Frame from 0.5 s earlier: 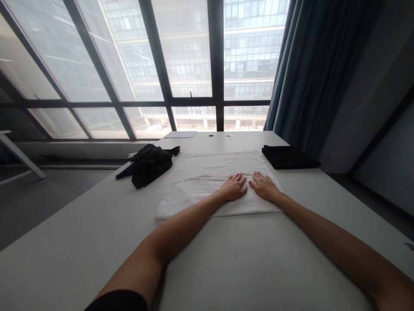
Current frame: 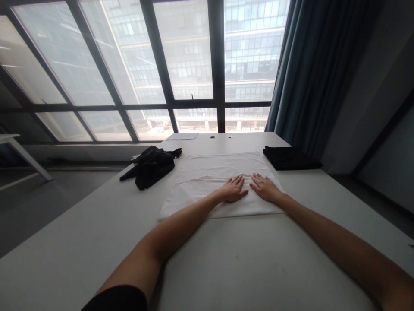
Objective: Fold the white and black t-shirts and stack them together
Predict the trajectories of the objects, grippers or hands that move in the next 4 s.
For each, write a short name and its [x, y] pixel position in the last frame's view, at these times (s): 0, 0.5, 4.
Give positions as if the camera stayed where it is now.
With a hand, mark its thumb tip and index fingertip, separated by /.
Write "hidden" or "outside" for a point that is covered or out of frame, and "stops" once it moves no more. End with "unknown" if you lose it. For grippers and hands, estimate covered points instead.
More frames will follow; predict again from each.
white t-shirt: [221, 181] [221, 181] [230, 186]
left hand: [249, 192]/[246, 179] [208, 197]/[210, 183] [190, 172]/[183, 174]
right hand: [250, 184]/[250, 177] [263, 189]/[261, 180] unknown

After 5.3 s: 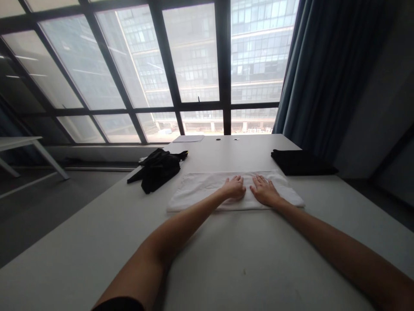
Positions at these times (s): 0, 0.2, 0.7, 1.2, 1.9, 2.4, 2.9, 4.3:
left hand: [245, 189]/[244, 179] [254, 184]/[254, 175] stops
right hand: [251, 186]/[253, 178] [256, 184]/[256, 176] [259, 181]/[257, 173] [272, 176]/[274, 170] [274, 179]/[277, 174] [259, 184]/[258, 177] [260, 184]/[261, 177] [261, 184]/[262, 178]

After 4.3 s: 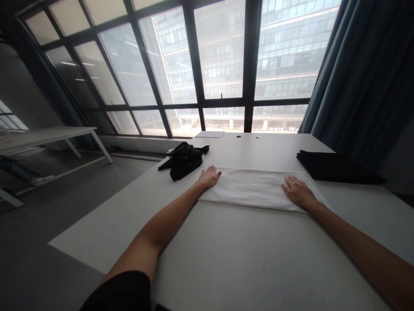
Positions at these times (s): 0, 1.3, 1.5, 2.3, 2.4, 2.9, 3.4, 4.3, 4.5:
left hand: [222, 173]/[218, 168] [252, 196]/[252, 183] [245, 187]/[245, 177] [249, 177]/[244, 170] [251, 175]/[246, 169] [257, 179]/[255, 171] [256, 178]/[256, 170] [261, 184]/[264, 176] [265, 190]/[270, 181]
right hand: [284, 184]/[284, 178] [259, 198]/[256, 186] [259, 198]/[256, 186] unknown

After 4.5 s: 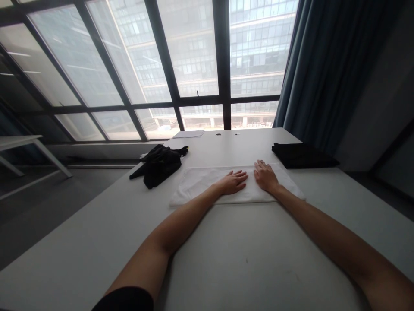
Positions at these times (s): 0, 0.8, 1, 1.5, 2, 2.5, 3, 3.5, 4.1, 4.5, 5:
right hand: [255, 171]/[254, 165] [258, 171]/[259, 167] [262, 169]/[264, 167] [247, 177]/[245, 171] [264, 169]/[266, 166] [251, 176]/[248, 170] [262, 169]/[260, 163] [253, 174]/[252, 168] [266, 168]/[266, 163] [247, 177]/[246, 172] [255, 173]/[253, 169]

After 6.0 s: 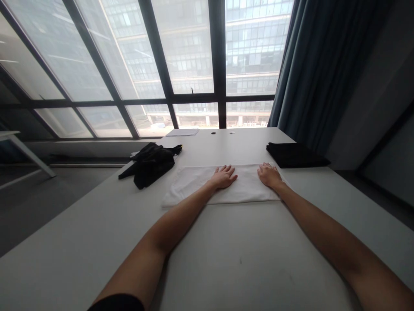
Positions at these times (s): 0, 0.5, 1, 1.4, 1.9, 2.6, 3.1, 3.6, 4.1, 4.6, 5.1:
right hand: [259, 170]/[259, 167] [242, 178]/[239, 172] [259, 169]/[259, 166] [243, 177]/[240, 171] [257, 170]/[257, 166] [248, 172]/[248, 168] [261, 168]/[261, 166] [247, 173]/[247, 168] [248, 173]/[248, 168] [253, 170]/[254, 168] [245, 176]/[244, 169]

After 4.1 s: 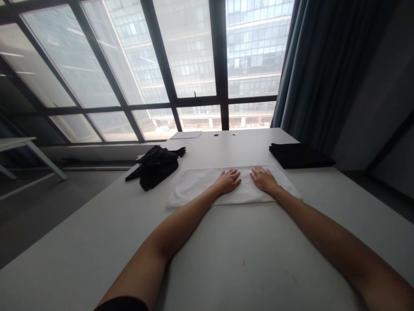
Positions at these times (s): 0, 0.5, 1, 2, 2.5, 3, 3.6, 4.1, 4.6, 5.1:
white t-shirt: [232, 186] [232, 186] [232, 186] [232, 186] [231, 185] [228, 185] [225, 185] [225, 184] [210, 180] [204, 185]
right hand: [251, 173]/[251, 169] [256, 171]/[257, 168] [248, 177]/[247, 170] [279, 165]/[283, 168] [276, 171]/[281, 171] unknown

